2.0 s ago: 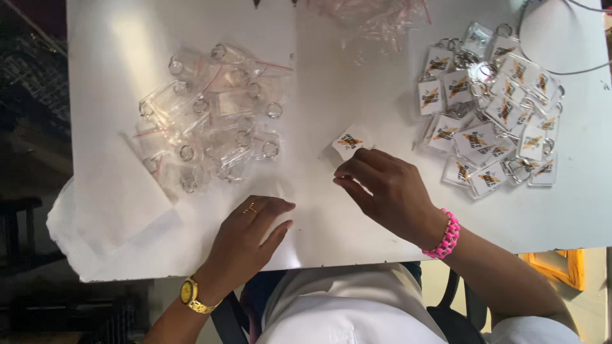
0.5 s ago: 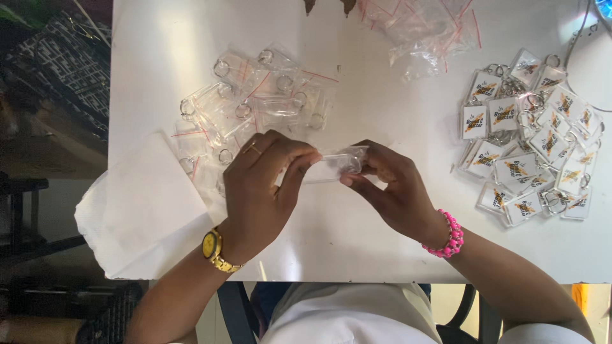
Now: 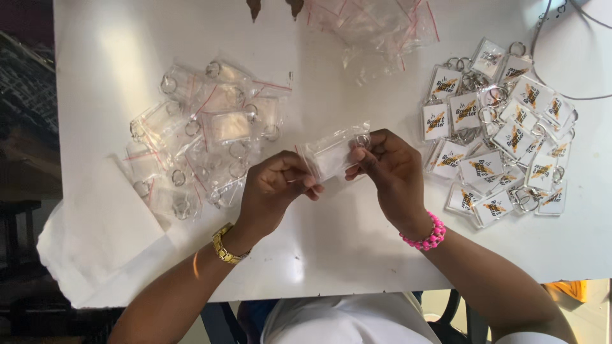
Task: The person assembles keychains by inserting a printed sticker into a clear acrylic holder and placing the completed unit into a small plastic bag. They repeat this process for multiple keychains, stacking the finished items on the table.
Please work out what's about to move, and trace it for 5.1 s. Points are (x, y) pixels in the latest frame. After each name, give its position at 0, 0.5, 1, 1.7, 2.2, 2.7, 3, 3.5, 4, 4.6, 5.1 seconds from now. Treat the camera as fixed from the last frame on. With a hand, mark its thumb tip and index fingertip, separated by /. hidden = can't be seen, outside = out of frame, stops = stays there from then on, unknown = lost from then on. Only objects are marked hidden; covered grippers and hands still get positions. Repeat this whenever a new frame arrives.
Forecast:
clear acrylic keychain holder with ring: (333, 158) (318, 176) (325, 182) (323, 183) (317, 178) (314, 179) (313, 178) (314, 178) (316, 175) (323, 186) (319, 177)
small clear zip bag: (333, 155) (317, 174) (325, 180) (323, 181) (324, 178) (322, 178) (321, 178) (322, 178) (321, 179) (323, 185) (319, 177)
left hand: (312, 180)/(312, 170) (316, 188)/(311, 184) (333, 205)/(326, 197) (314, 183)/(316, 179) (322, 184)/(325, 165) (319, 182)/(318, 169) (316, 180)/(316, 167) (316, 180)/(316, 167) (320, 191)/(332, 179) (322, 200)/(315, 196) (325, 193)/(324, 154)
right hand: (357, 148)/(355, 150) (334, 171)/(337, 167) (326, 183)/(326, 184) (325, 180)/(324, 182) (330, 179)/(327, 184) (330, 178)/(325, 179) (330, 177)/(325, 178) (331, 173)/(324, 178) (326, 185)/(325, 187) (333, 175)/(334, 181) (337, 174)/(346, 177)

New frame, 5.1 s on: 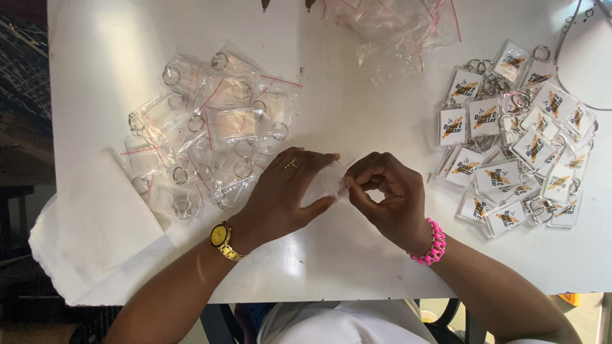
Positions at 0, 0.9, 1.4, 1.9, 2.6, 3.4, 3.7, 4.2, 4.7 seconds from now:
clear acrylic keychain holder with ring: (330, 182) (340, 180) (342, 162) (345, 156) (381, 127) (360, 180) (361, 173) (367, 157) (359, 147)
small clear zip bag: (330, 182) (335, 180) (320, 162) (301, 154) (251, 136) (378, 37) outside outside outside
left hand: (335, 198)/(337, 158) (326, 188)/(344, 155) (311, 166)/(314, 154) (297, 155)/(298, 157) (239, 129)/(234, 136) (360, 47)/(355, 51) (386, 3)/(378, 15) (344, 17)/(323, 4) (361, 181)/(351, 125)
right hand: (349, 179)/(359, 183) (332, 187)/(332, 171) (356, 161)/(358, 165) (367, 153)/(366, 159) (403, 139)/(401, 135) (383, 184)/(379, 177) (383, 177)/(380, 174) (388, 162)/(384, 157) (383, 150)/(382, 128)

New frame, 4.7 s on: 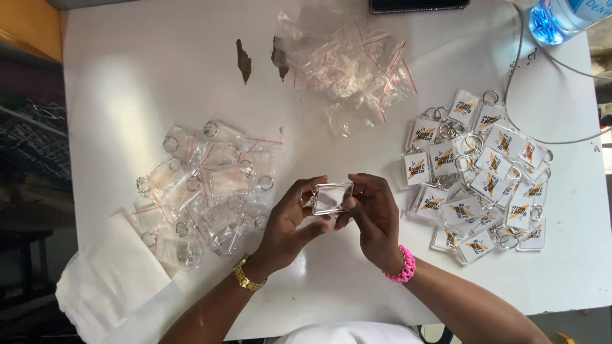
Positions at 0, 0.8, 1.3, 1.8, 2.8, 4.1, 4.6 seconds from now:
clear acrylic keychain holder with ring: (332, 198) (318, 213) (293, 191) (297, 194) (303, 196) (316, 205) (323, 210)
clear acrylic cover plate: (332, 198) (320, 213) (357, 182) (374, 231) (383, 242) (361, 244) (361, 243)
printed logo paper insert: (340, 210) (340, 210) (340, 210) (340, 210) (335, 217) (322, 199) (328, 203)
left hand: (334, 229)/(324, 178) (327, 238)/(316, 194) (278, 196)/(300, 165) (292, 191)/(299, 183) (298, 194)/(302, 187) (295, 201)/(311, 187) (308, 212)/(319, 198)
right hand: (352, 199)/(351, 179) (324, 220)/(331, 200) (369, 190)/(367, 174) (336, 203)/(359, 213) (342, 222)/(343, 226) (323, 214)/(333, 214) (323, 213)/(336, 217)

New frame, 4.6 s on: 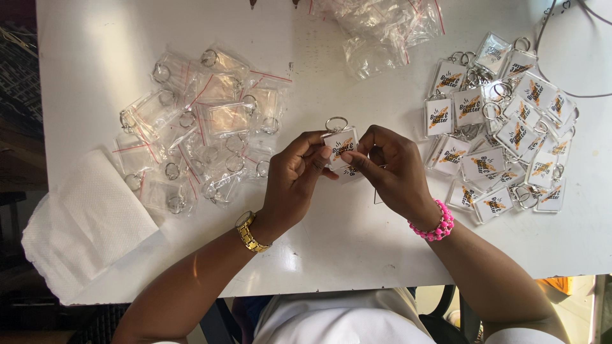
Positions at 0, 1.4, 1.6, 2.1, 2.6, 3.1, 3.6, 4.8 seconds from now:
clear acrylic keychain holder with ring: (340, 150) (340, 171) (331, 157) (347, 160) (355, 157) (326, 149) (362, 182) (340, 149)
clear acrylic cover plate: (381, 188) (373, 196) (375, 204) (373, 199) (378, 197) (390, 185) (381, 180) (342, 149)
printed logo paper insert: (341, 150) (340, 171) (331, 157) (347, 160) (355, 157) (326, 149) (362, 182) (340, 149)
left hand: (326, 148)/(337, 135) (332, 156)/(340, 150) (317, 143)/(327, 136) (330, 156)/(347, 144) (334, 149)/(344, 135) (321, 143)/(328, 135) (360, 180)/(364, 172) (329, 148)/(338, 141)
right hand: (340, 154)/(353, 160) (348, 155)/(363, 179) (338, 169)/(351, 167) (348, 157)/(354, 162) (335, 163)/(354, 159) (382, 119)/(355, 138) (364, 138)/(379, 129) (347, 148)/(357, 140)

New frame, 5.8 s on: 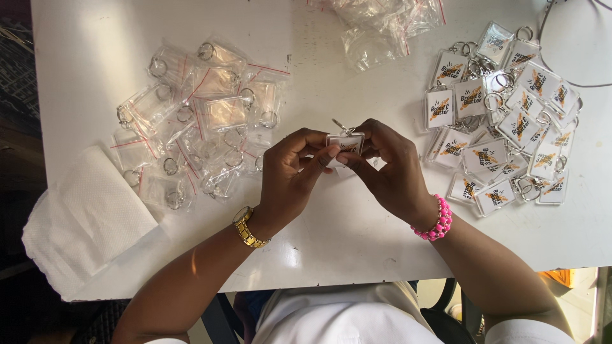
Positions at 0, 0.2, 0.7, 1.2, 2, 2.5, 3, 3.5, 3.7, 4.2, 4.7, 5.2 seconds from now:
clear acrylic keychain holder with ring: (344, 150) (344, 152) (356, 148) (343, 155) (347, 153) (338, 146) (333, 153) (337, 143) (342, 140) (337, 149) (344, 132) (344, 142)
clear acrylic cover plate: (344, 150) (344, 152) (356, 148) (343, 155) (347, 153) (338, 146) (333, 153) (337, 143) (342, 140) (337, 149) (344, 132) (344, 142)
printed logo paper insert: (344, 150) (344, 152) (356, 148) (343, 155) (347, 153) (338, 146) (333, 153) (337, 143) (342, 140) (337, 149) (344, 132) (344, 142)
left hand: (335, 147)/(337, 143) (336, 149)/(335, 149) (353, 163)/(350, 144) (333, 154)/(331, 145) (338, 155)/(337, 153) (342, 155)/(337, 149) (314, 129)/(338, 143) (327, 144)/(324, 140) (334, 145)/(325, 140) (331, 147)/(332, 141) (325, 134)/(331, 130) (335, 148)/(340, 143)
right hand: (341, 154)/(350, 145) (342, 155)/(349, 149) (354, 149)/(362, 145) (348, 154)/(354, 155) (343, 154)/(357, 151) (360, 130)/(350, 130) (342, 153)/(340, 148) (346, 149)/(346, 139) (350, 140)/(354, 135) (340, 157)/(345, 151) (367, 122)/(370, 107) (354, 135)/(357, 130)

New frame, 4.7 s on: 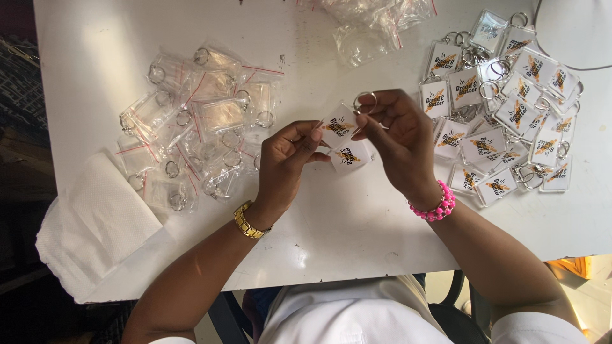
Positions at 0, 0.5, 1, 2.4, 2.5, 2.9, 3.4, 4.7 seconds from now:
clear acrylic keychain holder with ring: (338, 127) (339, 138) (336, 146) (339, 167) (340, 168) (337, 172) (363, 210) (435, 227)
clear acrylic cover plate: (338, 127) (339, 138) (336, 146) (339, 167) (340, 168) (337, 172) (363, 210) (435, 227)
printed logo paper insert: (338, 127) (339, 138) (336, 146) (339, 167) (340, 168) (337, 172) (363, 210) (435, 227)
left hand: (319, 131)/(326, 126) (330, 144)/(334, 139) (328, 145)/(329, 141) (324, 138)/(325, 137) (319, 137)/(322, 137) (316, 135)/(320, 135) (344, 172)/(345, 178) (412, 242)/(431, 208)
right hand: (359, 116)/(362, 101) (348, 130)/(350, 125) (338, 144)/(342, 142) (338, 145)/(333, 128) (337, 148)/(332, 129) (337, 166)/(329, 146) (377, 214)/(369, 177) (449, 238)/(445, 205)

